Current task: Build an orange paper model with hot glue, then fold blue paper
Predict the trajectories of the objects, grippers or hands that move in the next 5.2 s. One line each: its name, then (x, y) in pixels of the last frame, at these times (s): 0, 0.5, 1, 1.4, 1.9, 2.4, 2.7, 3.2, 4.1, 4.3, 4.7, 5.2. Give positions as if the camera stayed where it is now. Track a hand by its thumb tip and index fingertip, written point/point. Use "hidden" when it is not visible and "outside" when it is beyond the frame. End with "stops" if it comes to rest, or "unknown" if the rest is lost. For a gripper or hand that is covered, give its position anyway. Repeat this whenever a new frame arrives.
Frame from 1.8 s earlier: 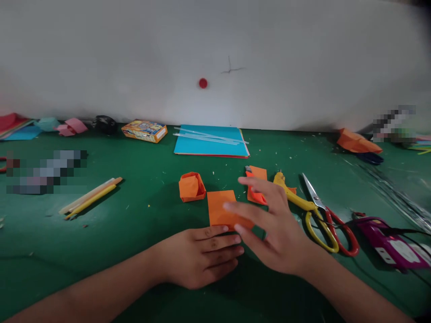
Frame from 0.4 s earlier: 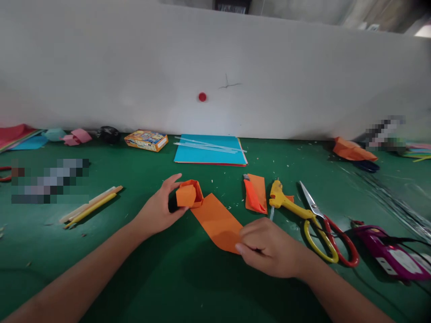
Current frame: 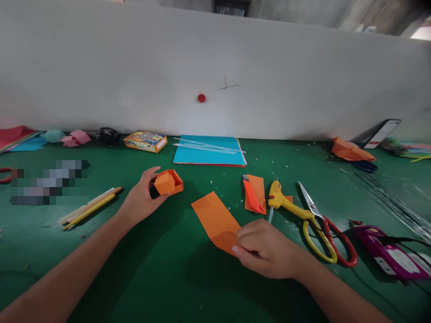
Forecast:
orange paper strip: (219, 224) (218, 225) (216, 227) (218, 224) (227, 233) (229, 243) (221, 240) (222, 231) (228, 232) (224, 223) (221, 225) (219, 226)
left hand: (170, 192)/(160, 168) (195, 245)/(202, 220) (214, 264)/(217, 254) (202, 231)/(211, 233) (201, 239)/(207, 207) (207, 253)/(220, 229) (202, 238)/(215, 223) (199, 240)/(220, 234) (201, 265)/(227, 260) (203, 260)/(227, 257) (201, 258)/(221, 255) (197, 226)/(206, 221)
right hand: (235, 249)/(258, 255) (231, 253)/(243, 270) (232, 251)/(230, 266) (236, 251)/(223, 225) (238, 223)/(231, 206) (236, 227)/(226, 230) (236, 240)/(225, 246) (237, 241)/(228, 248) (240, 228)/(232, 234) (243, 221)/(234, 225) (239, 223)/(230, 228) (233, 225)/(223, 226)

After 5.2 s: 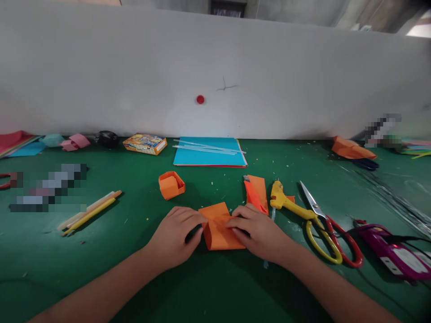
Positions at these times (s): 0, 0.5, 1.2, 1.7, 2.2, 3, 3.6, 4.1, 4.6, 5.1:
left hand: (199, 229)/(208, 224) (203, 240)/(215, 238) (208, 250)/(224, 245) (208, 250)/(223, 244) (209, 249)/(224, 244) (206, 250)/(224, 246) (206, 266)/(225, 249) (208, 280)/(225, 249) (204, 280)/(224, 250) (200, 278)/(220, 255)
right hand: (235, 227)/(225, 228) (227, 239)/(220, 217) (226, 246)/(217, 220) (225, 246)/(216, 219) (226, 244)/(216, 219) (225, 245)/(215, 219) (225, 243)/(215, 220) (225, 240)/(215, 219) (226, 242)/(220, 218) (239, 236)/(228, 204)

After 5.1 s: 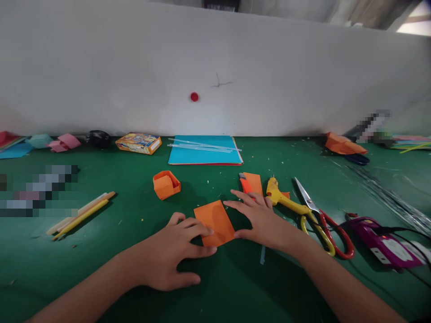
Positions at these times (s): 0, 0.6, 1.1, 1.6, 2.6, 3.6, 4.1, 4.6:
left hand: (196, 278)/(216, 253) (190, 260)/(209, 260) (191, 253)/(208, 261) (190, 251)/(208, 260) (193, 253)/(204, 258) (199, 243)/(210, 241) (199, 244)/(210, 242) (204, 249)/(212, 243)
right hand: (235, 233)/(224, 203) (235, 235)/(222, 208) (232, 236)/(222, 213) (232, 236)/(222, 214) (235, 244)/(222, 228) (234, 244)/(218, 226) (233, 245)/(219, 220) (233, 244)/(221, 225)

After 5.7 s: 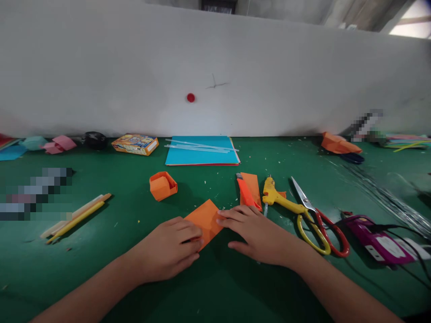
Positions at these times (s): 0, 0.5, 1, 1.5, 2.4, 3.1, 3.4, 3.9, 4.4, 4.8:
left hand: (197, 249)/(203, 248) (180, 257)/(201, 256) (174, 253)/(201, 256) (190, 271)/(200, 261) (182, 266)/(197, 255) (173, 244)/(196, 252) (169, 234)/(189, 242) (172, 231)/(189, 238) (175, 225)/(190, 224) (163, 227)/(195, 228)
right hand: (231, 245)/(217, 225) (231, 245)/(217, 224) (231, 245)/(216, 224) (231, 244)/(216, 225) (222, 264)/(204, 253) stops

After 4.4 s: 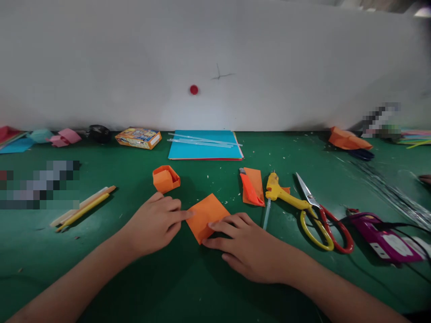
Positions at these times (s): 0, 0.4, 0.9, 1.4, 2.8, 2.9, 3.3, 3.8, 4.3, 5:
left hand: (177, 217)/(192, 217) (166, 219)/(197, 221) (164, 227)/(196, 223) (160, 220)/(184, 221) (170, 216)/(181, 222) (173, 217)/(183, 222) (196, 250)/(197, 239) (193, 236)/(195, 241) (194, 234)/(198, 232) (192, 221)/(198, 220)
right hand: (224, 255)/(205, 245) (225, 255)/(205, 247) (225, 255)/(204, 244) (225, 256)/(204, 244) (221, 258)/(199, 244) (221, 258)/(198, 243) (219, 255)/(206, 246) (222, 246)/(208, 235) (223, 230)/(220, 234) (222, 215)/(215, 215)

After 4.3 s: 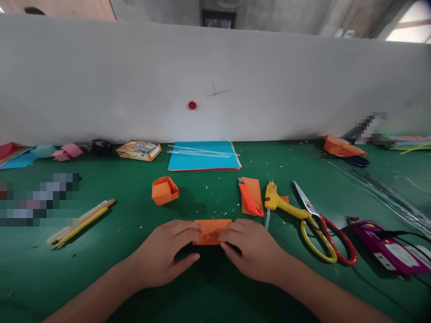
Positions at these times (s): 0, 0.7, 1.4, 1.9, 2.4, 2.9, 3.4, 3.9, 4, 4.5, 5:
orange paper strip: (212, 232) (209, 229) (210, 226) (210, 225) (210, 225) (211, 226) (211, 225) (210, 225) (208, 224) (212, 225) (213, 225)
left hand: (194, 249)/(198, 246) (192, 234)/(199, 232) (194, 230)/(200, 228) (194, 225)/(198, 216) (194, 228)/(196, 221) (194, 228)/(199, 231) (196, 240)/(201, 233) (189, 245)/(201, 233) (187, 245)/(201, 233) (182, 244)/(202, 235) (178, 244)/(202, 234)
right hand: (224, 243)/(221, 247) (222, 227)/(216, 227) (222, 221)/(217, 223) (222, 219)/(217, 220) (223, 220)/(217, 219) (222, 220)/(217, 219) (222, 219)/(218, 218) (220, 220)/(216, 218) (216, 226)/(212, 222) (205, 259)/(199, 231) (231, 248)/(217, 236)

